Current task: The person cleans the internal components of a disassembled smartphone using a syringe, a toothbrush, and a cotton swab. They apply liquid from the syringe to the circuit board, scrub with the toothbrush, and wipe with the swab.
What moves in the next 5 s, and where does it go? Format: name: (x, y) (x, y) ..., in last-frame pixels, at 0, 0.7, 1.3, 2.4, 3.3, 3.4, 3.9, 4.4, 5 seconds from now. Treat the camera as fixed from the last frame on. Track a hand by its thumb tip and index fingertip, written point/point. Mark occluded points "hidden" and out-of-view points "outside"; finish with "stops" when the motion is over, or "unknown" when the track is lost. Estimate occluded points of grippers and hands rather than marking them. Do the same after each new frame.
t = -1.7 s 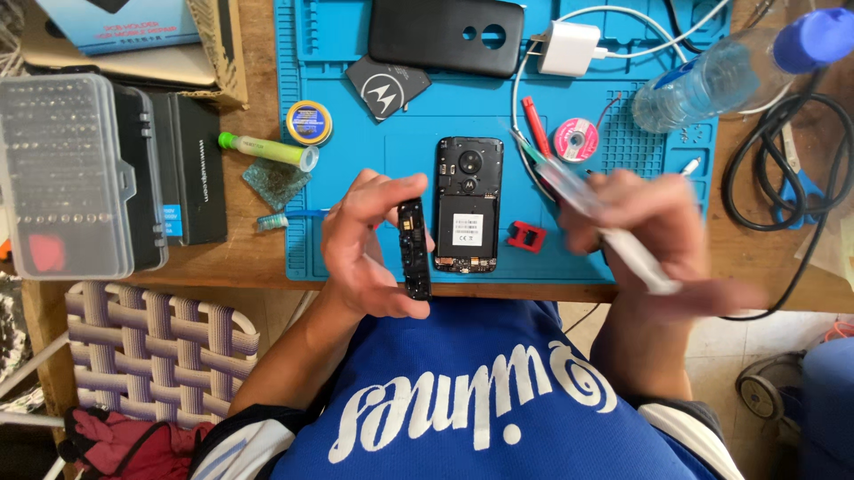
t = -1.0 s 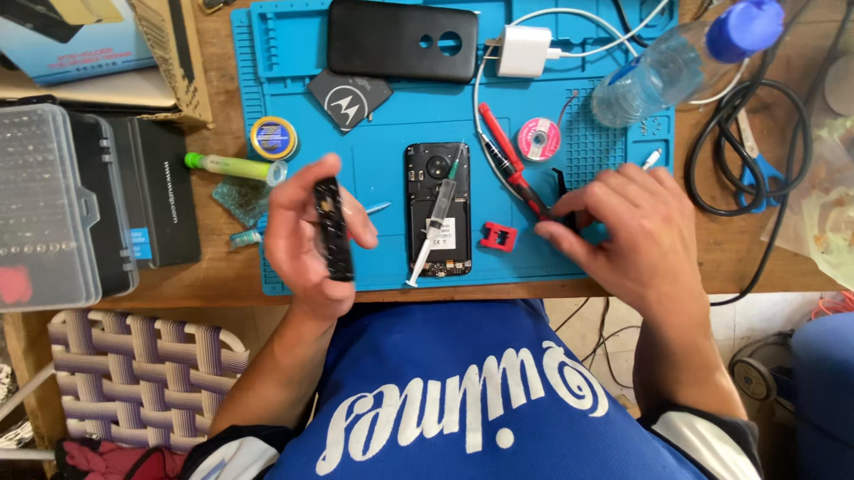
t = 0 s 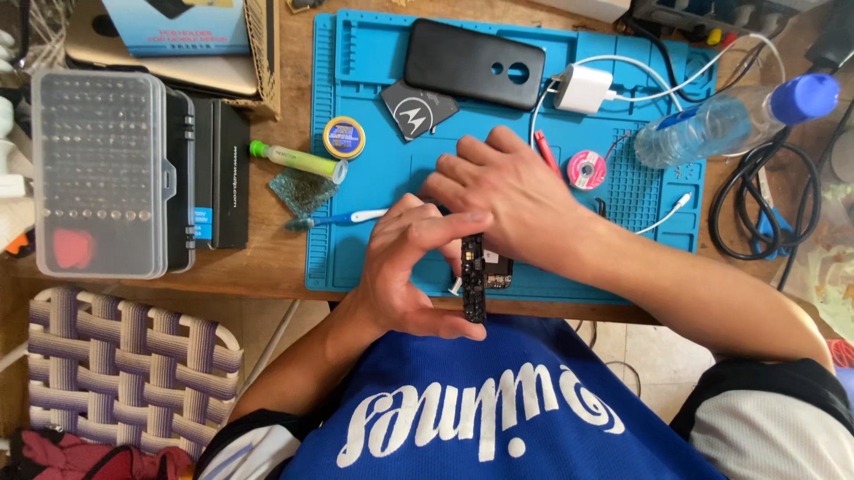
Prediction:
narrow black phone component: (472, 277) (463, 260) (476, 245) (487, 250) (480, 242) (482, 242) (482, 242) (490, 248) (521, 243)
blue and white toothbrush: (363, 216) (531, 155) (588, 225) (556, 240) (553, 261) (553, 258) (557, 252) (567, 212) (536, 223)
left hand: (484, 334)/(481, 223) (478, 321)/(471, 204) (490, 300)/(477, 190) (506, 307)/(493, 199) (505, 296)/(487, 189) (503, 295)/(487, 190) (500, 290)/(484, 188) (506, 303)/(495, 198) (542, 257)/(520, 198)
right hand: (435, 207)/(452, 202) (613, 180)/(565, 150) (617, 212)/(620, 215) (577, 236)/(572, 226) (573, 261)/(574, 258) (575, 256)/(573, 252) (569, 247)/(574, 238) (580, 209)/(583, 201) (515, 259)/(521, 230)

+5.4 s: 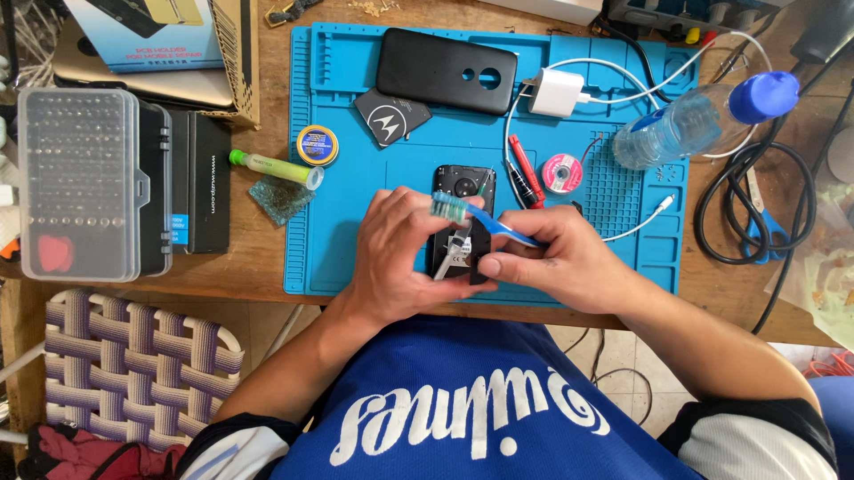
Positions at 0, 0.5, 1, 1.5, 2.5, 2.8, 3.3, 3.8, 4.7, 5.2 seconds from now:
narrow black phone component: (479, 253) (467, 248) (443, 246) (445, 249) (434, 251) (422, 244) (414, 223) (472, 251) (483, 250) (433, 245)
blue and white toothbrush: (504, 231) (520, 215) (509, 265) (531, 212) (531, 223) (529, 214) (527, 208) (508, 232) (500, 233) (510, 256)
left hand: (488, 282)/(459, 224) (485, 302)/(458, 207) (464, 294)/(436, 193) (462, 299)/(445, 197) (438, 307)/(438, 196) (422, 302)/(421, 189) (446, 278)/(397, 174) (490, 298)/(467, 200) (497, 288)/(483, 200) (459, 306)/(438, 193)
right hand: (470, 267)/(483, 269) (538, 215)/(505, 216) (515, 269)/(533, 254) (543, 213)/(565, 210) (542, 227)/(561, 221) (540, 216)/(557, 210) (539, 215)/(541, 199) (490, 266)/(488, 254) (486, 267)/(494, 264) (524, 257)/(523, 250)

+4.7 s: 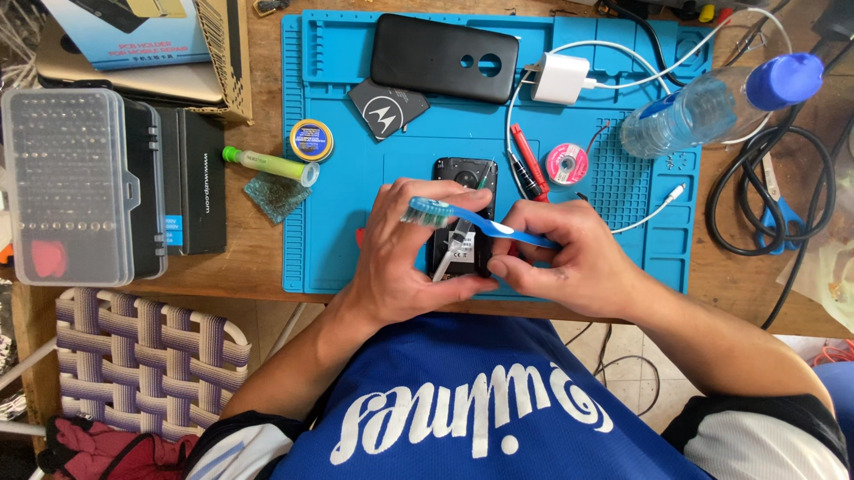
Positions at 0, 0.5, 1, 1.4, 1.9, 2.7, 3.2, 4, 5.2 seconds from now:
narrow black phone component: (483, 248) (430, 245) (440, 259) (441, 259) (467, 245) (489, 226) (504, 243) (500, 253) (494, 241)
blue and white toothbrush: (502, 229) (511, 254) (531, 210) (534, 211) (537, 245) (528, 206) (534, 195) (512, 207) (506, 206)
left hand: (498, 289)/(482, 197) (458, 309)/(434, 190) (465, 319)/(446, 202) (462, 314)/(445, 205) (484, 303)/(468, 201) (486, 267)/(460, 202) (496, 281)/(484, 244) (511, 292)/(504, 220) (513, 279)/(498, 204)
right hand: (487, 265)/(496, 262) (526, 256)/(525, 247) (542, 220)/(543, 207) (549, 215)/(554, 209) (530, 275)/(538, 238) (525, 232)/(530, 232) (528, 210)/(538, 232) (504, 230)/(514, 247) (497, 247)/(503, 248)

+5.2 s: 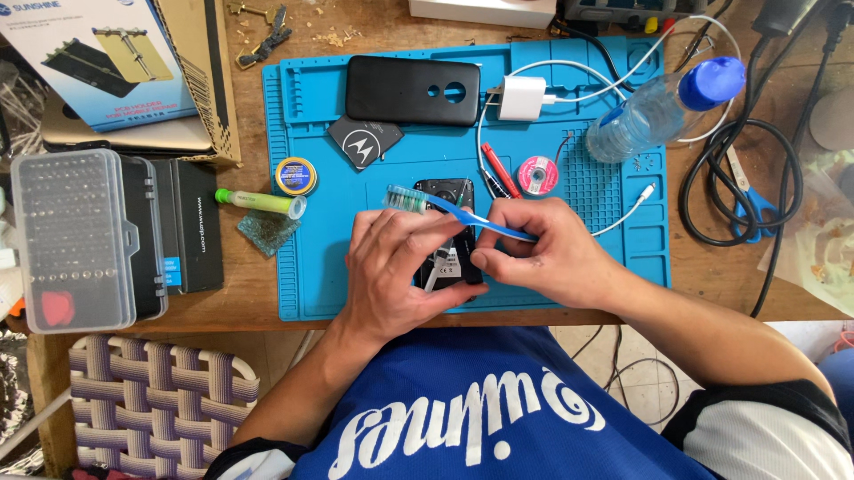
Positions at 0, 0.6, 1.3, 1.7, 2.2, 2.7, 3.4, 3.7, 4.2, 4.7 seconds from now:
narrow black phone component: (468, 253) (388, 266) (400, 268) (426, 254) (454, 260) (454, 270) (439, 262) (444, 263) (433, 268) (422, 266)
blue and white toothbrush: (478, 220) (472, 225) (477, 226) (494, 209) (465, 236) (462, 245) (521, 224) (521, 215) (522, 226) (500, 278)
left hand: (490, 288)/(464, 219) (394, 331)/(401, 202) (415, 340)/(408, 209) (460, 294)/(412, 209) (474, 300)/(438, 224) (476, 324)/(445, 219) (468, 300)/(430, 220) (468, 301)/(427, 219) (460, 313)/(421, 223) (448, 322)/(420, 223)
right hand: (473, 259)/(479, 260) (488, 242)/(482, 229) (490, 229)/(492, 227) (511, 209)/(507, 218) (460, 262)/(470, 277) (461, 274)/(458, 290) (541, 216)/(562, 213) (541, 208)/(559, 208) (542, 223)/(558, 221) (515, 272)/(528, 266)

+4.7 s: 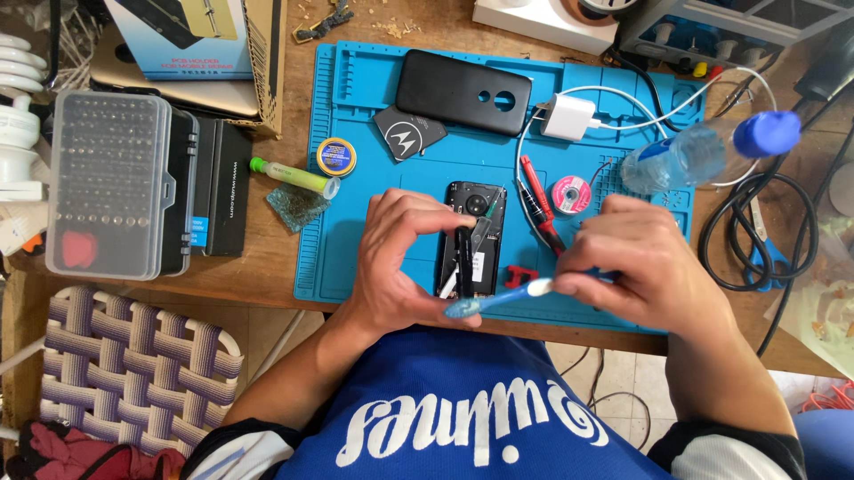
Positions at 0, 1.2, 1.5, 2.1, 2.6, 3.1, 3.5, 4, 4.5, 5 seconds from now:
narrow black phone component: (464, 264) (494, 264) (495, 293) (443, 246) (444, 255) (440, 250) (427, 251) (487, 280) (461, 287) (447, 297)
blue and white toothbrush: (536, 288) (509, 232) (508, 257) (544, 232) (511, 250) (517, 272) (521, 290) (520, 207) (420, 234) (420, 234)
black phone case: (463, 92) (463, 92) (463, 92) (463, 92) (463, 92) (463, 92) (463, 92) (463, 92) (463, 92) (424, 81)
left hand: (485, 323)/(467, 222) (508, 323)/(496, 230) (510, 349)/(507, 242) (457, 297)/(435, 195) (457, 325)/(439, 204) (452, 323)/(440, 201) (441, 321)/(423, 200) (490, 352)/(498, 233) (462, 347)/(469, 236) (443, 361)/(459, 247)
right hand: (554, 284)/(565, 280) (500, 263)/(508, 265) (504, 282)/(525, 287) (551, 224)/(523, 235) (522, 253)/(515, 234) (525, 265)/(517, 257) (526, 283)/(514, 273) (533, 233)/(539, 211) (538, 173)/(520, 174) (537, 69)/(504, 112)

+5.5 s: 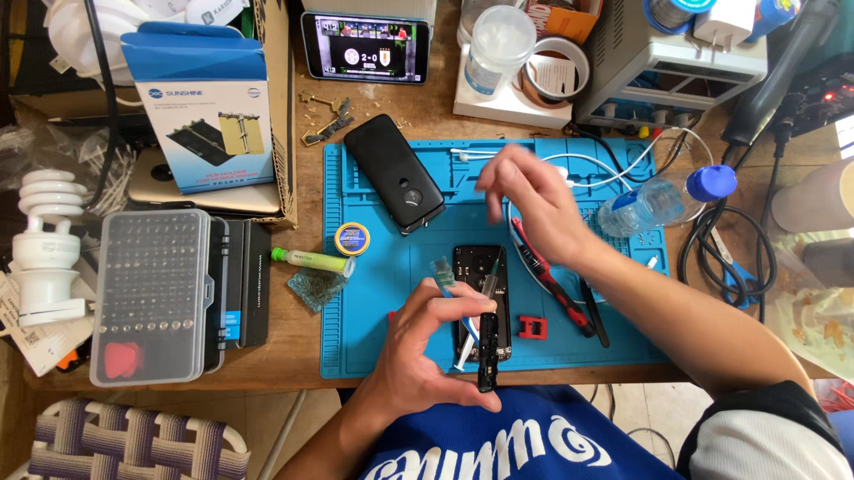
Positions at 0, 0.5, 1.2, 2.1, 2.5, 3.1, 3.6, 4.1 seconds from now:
narrow black phone component: (487, 352) (477, 319) (484, 320) (462, 301) (463, 306) stops
white cotton swab: (480, 157) (480, 157) (484, 152) (487, 289) (485, 299) (487, 314) (486, 319) (487, 327)
left hand: (496, 409)/(488, 304) (491, 364)/(468, 276) (493, 362)/(480, 279) (481, 346)/(450, 257) (482, 354)/(451, 262) stops
right hand: (502, 168)/(480, 190) (509, 145)/(511, 141) (492, 148)/(503, 150) (506, 282)/(506, 275) (502, 287)/(506, 291) (516, 320)/(503, 305) (507, 328)/(503, 312) (507, 316)/(505, 310)

